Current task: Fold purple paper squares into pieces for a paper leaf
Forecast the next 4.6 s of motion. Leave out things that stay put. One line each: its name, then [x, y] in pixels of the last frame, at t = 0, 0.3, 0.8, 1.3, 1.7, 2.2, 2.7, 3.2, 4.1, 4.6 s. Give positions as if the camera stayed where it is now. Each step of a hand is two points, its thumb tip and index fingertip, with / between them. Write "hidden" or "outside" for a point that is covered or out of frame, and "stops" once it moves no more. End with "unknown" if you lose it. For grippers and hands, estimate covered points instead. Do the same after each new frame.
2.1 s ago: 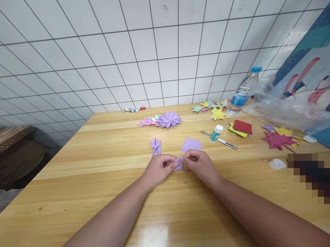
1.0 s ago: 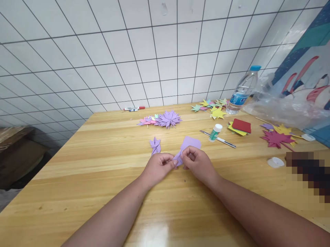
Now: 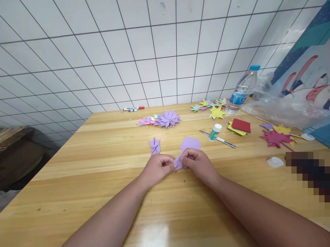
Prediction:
folded purple paper piece: [178, 163] [179, 163] [178, 159] [178, 160] [175, 155] [172, 152] [173, 153] [175, 151] [172, 154] [172, 154]
left hand: [178, 165]/[175, 172] [178, 165]/[177, 171] [176, 160]/[178, 162] [173, 158]/[175, 160] [176, 157]/[172, 155] [175, 155]/[172, 152] [180, 162]/[178, 154] [179, 161]/[178, 155] stops
right hand: [180, 157]/[183, 162] [181, 153]/[185, 160] [179, 159]/[182, 161] [185, 161]/[179, 160] [182, 159]/[180, 150] [184, 157]/[175, 157] [183, 156]/[179, 156] [180, 156]/[182, 143] [179, 156]/[176, 154] [179, 157]/[177, 155]

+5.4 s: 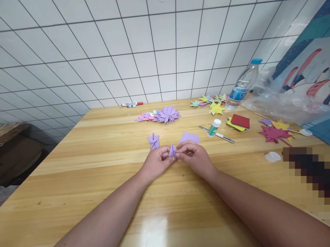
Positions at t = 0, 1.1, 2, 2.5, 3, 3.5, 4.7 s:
left hand: [179, 157]/[178, 155] [177, 155]/[177, 150] [175, 153]/[171, 140] [177, 155]/[175, 143] [177, 154]/[173, 154] stops
right hand: [177, 154]/[176, 154] [177, 152]/[176, 157] [179, 156]/[175, 153] [178, 155]/[175, 152] [176, 153]/[177, 152] [177, 152]/[178, 146] [180, 148]/[176, 149]

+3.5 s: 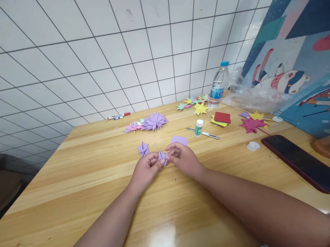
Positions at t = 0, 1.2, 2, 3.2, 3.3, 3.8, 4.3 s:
right hand: [167, 158]/[167, 151] [168, 153]/[166, 155] [169, 159]/[165, 151] [172, 159]/[168, 155] [170, 161]/[166, 159] [171, 159]/[166, 153] [171, 157]/[167, 157]

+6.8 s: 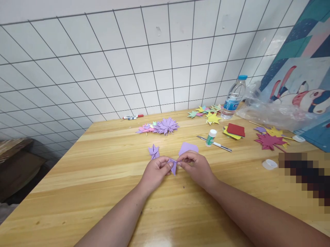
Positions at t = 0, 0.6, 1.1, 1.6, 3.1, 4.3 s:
left hand: [176, 163]/[176, 165] [179, 169]/[177, 168] [178, 168]/[177, 164] [180, 172]/[177, 166] [173, 160]/[171, 172] [175, 165]/[173, 164]

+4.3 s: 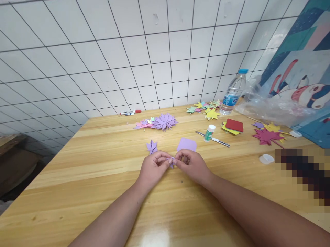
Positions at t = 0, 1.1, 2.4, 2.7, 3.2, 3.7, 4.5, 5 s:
folded purple paper piece: [172, 162] [174, 167] [171, 161] [174, 162] [173, 162] [176, 165] [176, 156] [179, 167]
left hand: [173, 160]/[171, 159] [173, 162]/[174, 165] [173, 162]/[173, 158] [173, 161]/[173, 163] [173, 160]/[172, 159] [175, 163]/[174, 165] [175, 161]/[172, 163] [177, 167]/[176, 173]
right hand: [174, 161]/[176, 163] [176, 163]/[177, 165] [174, 164]/[174, 164] [173, 164]/[174, 164] [174, 160]/[175, 160] [175, 159]/[175, 162] [175, 160]/[174, 150] [175, 161]/[177, 165]

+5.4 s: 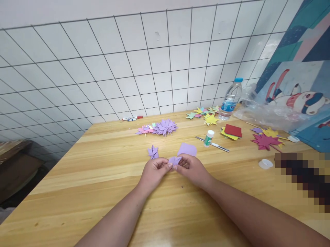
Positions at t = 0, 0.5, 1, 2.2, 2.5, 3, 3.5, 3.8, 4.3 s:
folded purple paper piece: [174, 162] [168, 155] [140, 139] [141, 141] [141, 141] [148, 149] stops
purple paper square: [187, 150] [187, 150] [187, 150] [185, 148] [186, 148] [187, 149] [174, 164] [171, 162] [172, 157]
left hand: [173, 164]/[173, 167] [165, 157]/[165, 162] [142, 148]/[142, 145] [144, 152]/[144, 142] [140, 150]/[140, 141] [146, 158]/[150, 152] [164, 155]/[177, 166] [170, 160]/[174, 157] [172, 162]/[176, 158]
right hand: [174, 166]/[175, 165] [176, 162]/[177, 158] [188, 157]/[188, 155] [188, 149]/[185, 147] [188, 148]/[185, 147] [190, 149]/[186, 148] [181, 164]/[173, 162] [177, 174]/[168, 162] [179, 161]/[177, 163]

